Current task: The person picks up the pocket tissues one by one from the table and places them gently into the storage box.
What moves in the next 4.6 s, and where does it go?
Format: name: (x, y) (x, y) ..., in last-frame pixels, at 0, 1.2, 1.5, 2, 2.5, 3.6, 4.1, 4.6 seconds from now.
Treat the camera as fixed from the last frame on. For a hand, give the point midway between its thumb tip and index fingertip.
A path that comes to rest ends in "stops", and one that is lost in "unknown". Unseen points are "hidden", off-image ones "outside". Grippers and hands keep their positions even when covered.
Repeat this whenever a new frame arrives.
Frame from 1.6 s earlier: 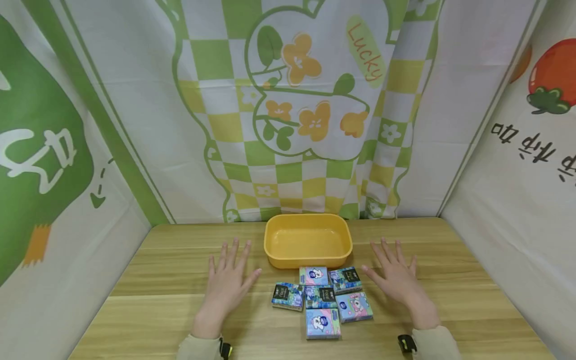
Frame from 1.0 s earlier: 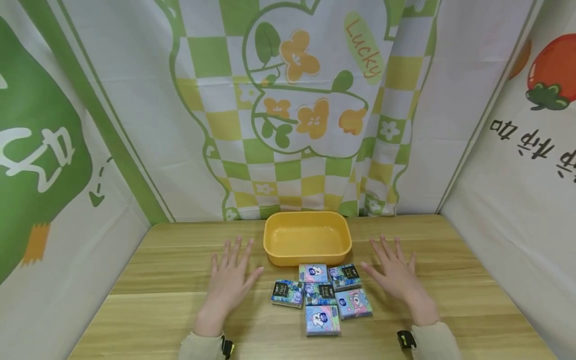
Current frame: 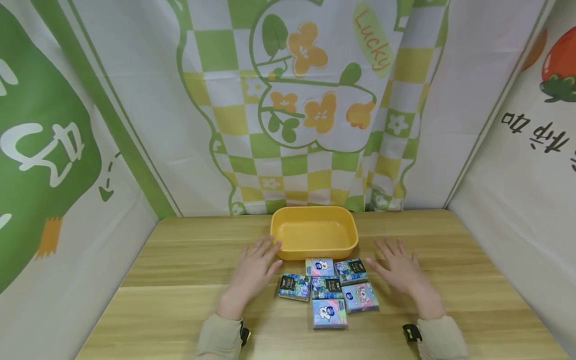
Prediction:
right hand: (362, 247) (352, 259) (349, 260) (347, 261) (344, 261) (346, 265) stops

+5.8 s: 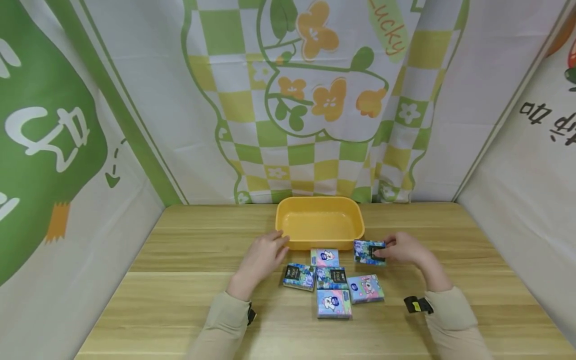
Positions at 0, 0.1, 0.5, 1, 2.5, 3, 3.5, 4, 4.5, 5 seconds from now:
dark blue floral tissue pack: (370, 252) (371, 251) (366, 236) (351, 218) (317, 208) (312, 210) (309, 213) (306, 214) (302, 214) (297, 216)
right hand: (369, 249) (370, 246) (365, 230) (349, 216) (314, 209) (308, 207) (303, 211) (301, 212) (297, 213) (295, 213)

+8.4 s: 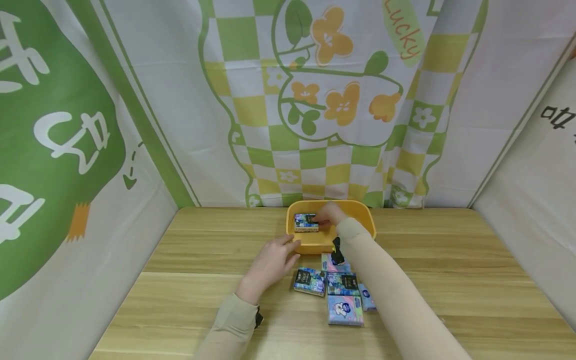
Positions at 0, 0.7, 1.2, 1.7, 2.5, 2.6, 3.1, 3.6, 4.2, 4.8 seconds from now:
right hand: (306, 219) (306, 220) (310, 214) (313, 209) (322, 211) (323, 213) (329, 224) (337, 233) (346, 243) (347, 255)

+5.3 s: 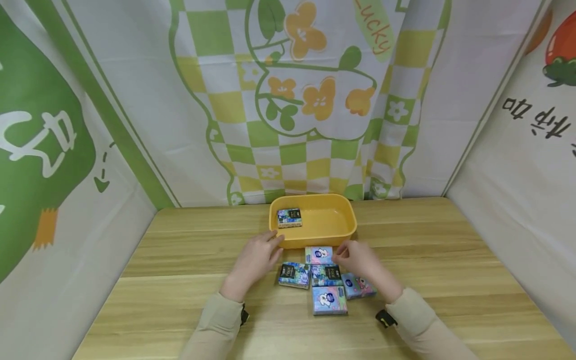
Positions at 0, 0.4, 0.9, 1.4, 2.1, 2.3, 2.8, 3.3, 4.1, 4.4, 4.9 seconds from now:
right hand: (326, 256) (323, 263) (323, 271) (321, 272) (324, 272) (324, 272) (325, 272) (326, 272) (326, 266) (326, 263) (327, 259)

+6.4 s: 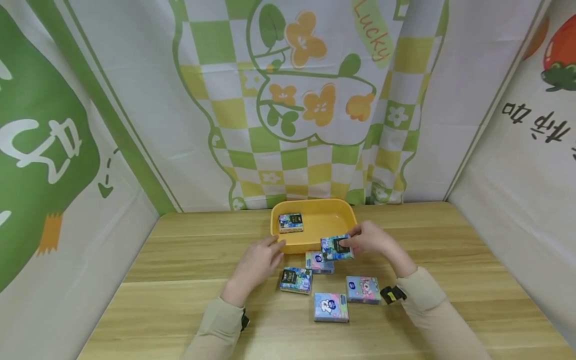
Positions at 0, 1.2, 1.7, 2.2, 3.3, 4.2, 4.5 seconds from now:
dark blue floral tissue pack: (337, 248) (330, 230) (327, 226) (324, 224) (321, 219) stops
right hand: (334, 240) (330, 226) (325, 219) (321, 216) (318, 212) stops

